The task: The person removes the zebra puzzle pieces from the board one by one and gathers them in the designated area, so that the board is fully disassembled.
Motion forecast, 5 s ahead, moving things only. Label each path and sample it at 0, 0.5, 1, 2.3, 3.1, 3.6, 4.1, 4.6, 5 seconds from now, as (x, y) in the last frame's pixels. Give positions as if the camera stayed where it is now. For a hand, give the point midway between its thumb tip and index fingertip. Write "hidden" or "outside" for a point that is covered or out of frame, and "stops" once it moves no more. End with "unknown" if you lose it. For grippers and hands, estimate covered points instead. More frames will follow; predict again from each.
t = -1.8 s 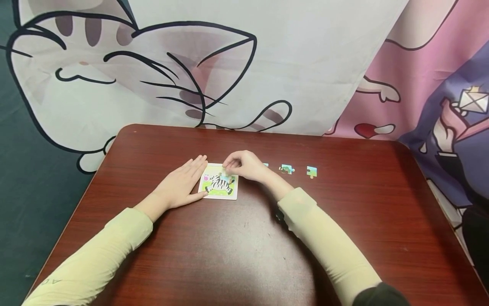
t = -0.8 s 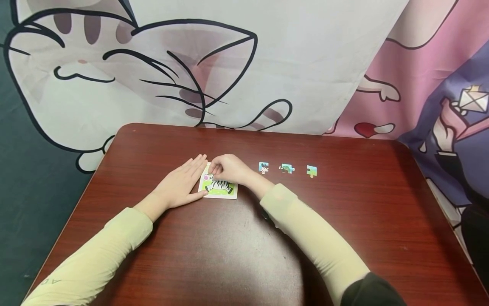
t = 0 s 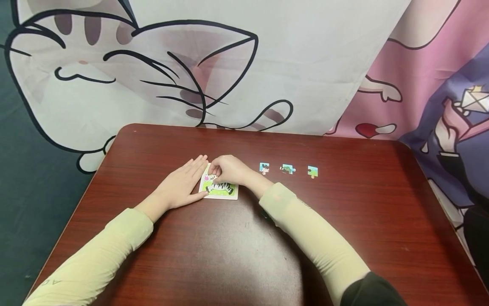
puzzle piece with pink zebra muzzle: (209, 178) (209, 178) (209, 178) (209, 179) (209, 179) (208, 179) (210, 178) (215, 173) (233, 170)
right hand: (211, 180) (210, 180) (210, 179) (211, 177) (210, 180) (210, 181) (210, 180) (215, 176) (235, 174)

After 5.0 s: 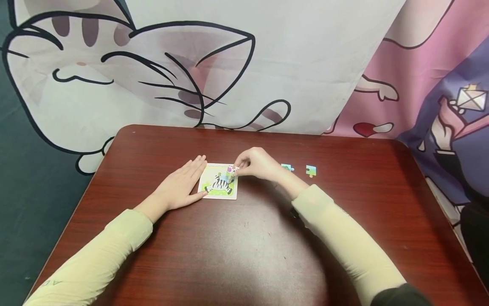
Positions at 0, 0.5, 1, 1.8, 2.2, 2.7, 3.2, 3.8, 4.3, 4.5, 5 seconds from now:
puzzle piece with pink zebra muzzle: (231, 170) (252, 179) (261, 184) stops
right hand: (234, 174) (255, 183) (265, 188) (265, 185) (264, 183) (254, 179) (241, 177) (225, 176) (221, 177) stops

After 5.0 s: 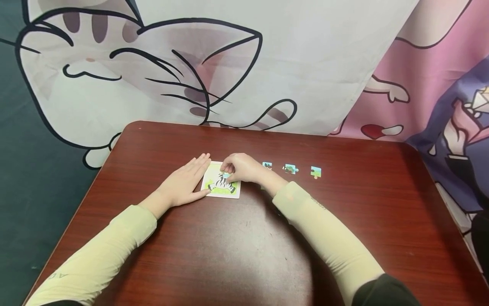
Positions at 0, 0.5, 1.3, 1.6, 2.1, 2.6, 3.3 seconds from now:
puzzle piece with zebra stripes: (223, 178) (223, 178) (223, 177) (224, 178) (226, 178) (231, 176) (263, 170)
right hand: (223, 177) (224, 177) (223, 176) (222, 174) (222, 173) (230, 169) (263, 162)

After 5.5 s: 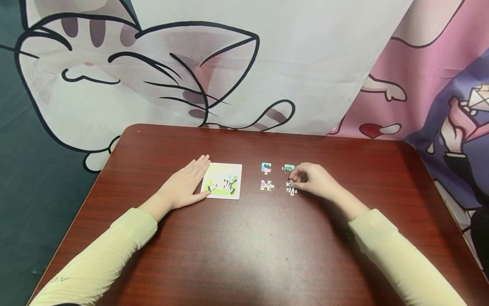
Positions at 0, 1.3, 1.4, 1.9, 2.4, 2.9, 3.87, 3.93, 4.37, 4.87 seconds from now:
right hand: (292, 182) (285, 178) (283, 178) (267, 177) (250, 178) (239, 178) (232, 178) stops

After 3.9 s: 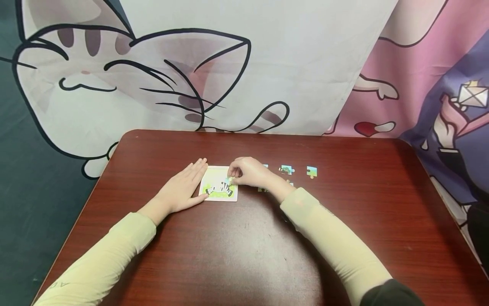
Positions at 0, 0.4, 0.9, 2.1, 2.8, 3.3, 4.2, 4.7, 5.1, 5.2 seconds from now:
puzzle piece with zebra tail: (228, 182) (229, 183) (229, 183) (228, 183) (228, 180) (241, 173) (287, 178) (304, 184) (310, 189) (311, 190)
right hand: (229, 180) (228, 183) (228, 183) (227, 184) (228, 181) (242, 174) (289, 178) (306, 185) (313, 191) (313, 192)

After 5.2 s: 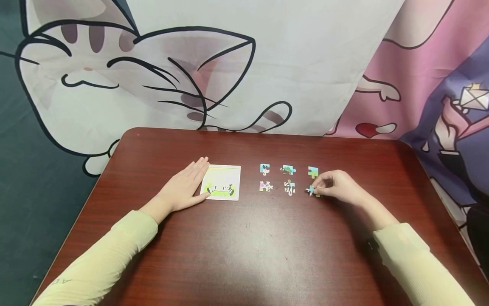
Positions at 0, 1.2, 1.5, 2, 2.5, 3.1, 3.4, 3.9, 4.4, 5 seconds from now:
right hand: (314, 192) (315, 188) (315, 187) (301, 184) (276, 182) (252, 181) (239, 183) (225, 184) (216, 187) (210, 187)

